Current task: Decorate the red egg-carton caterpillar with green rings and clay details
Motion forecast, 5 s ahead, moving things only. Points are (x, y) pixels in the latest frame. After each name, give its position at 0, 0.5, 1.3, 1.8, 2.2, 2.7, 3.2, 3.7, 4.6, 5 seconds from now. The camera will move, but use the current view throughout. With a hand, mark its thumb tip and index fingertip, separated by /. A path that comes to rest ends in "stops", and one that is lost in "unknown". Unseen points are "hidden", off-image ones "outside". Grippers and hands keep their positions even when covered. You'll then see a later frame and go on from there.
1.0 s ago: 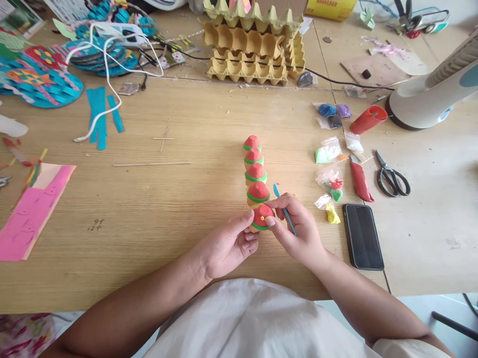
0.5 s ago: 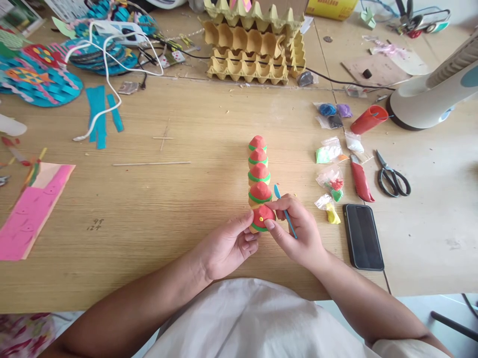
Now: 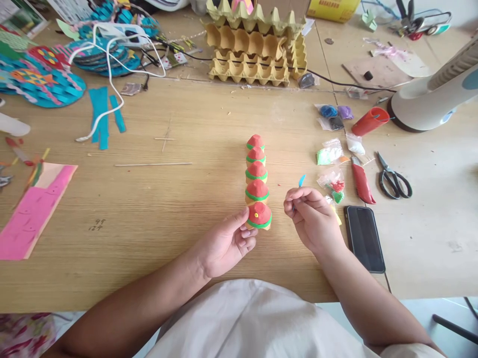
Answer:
blue plastic clay sculpting tool: (298, 193) (292, 197) (282, 225) (282, 224) (281, 224) (281, 228) (279, 226) (280, 227) (282, 224) (282, 224)
left hand: (249, 207)/(240, 222) (247, 203)/(242, 218) (253, 210)/(258, 221) (253, 210)/(259, 221) (253, 211)/(260, 221) stops
right hand: (292, 199)/(293, 198) (290, 202)/(289, 207) (276, 222)/(282, 231) (275, 221)/(283, 231) (273, 222)/(281, 231) (273, 223)/(282, 232) (272, 222)/(282, 231) (273, 223)/(283, 234) (275, 222)/(285, 233) (274, 223)/(286, 234)

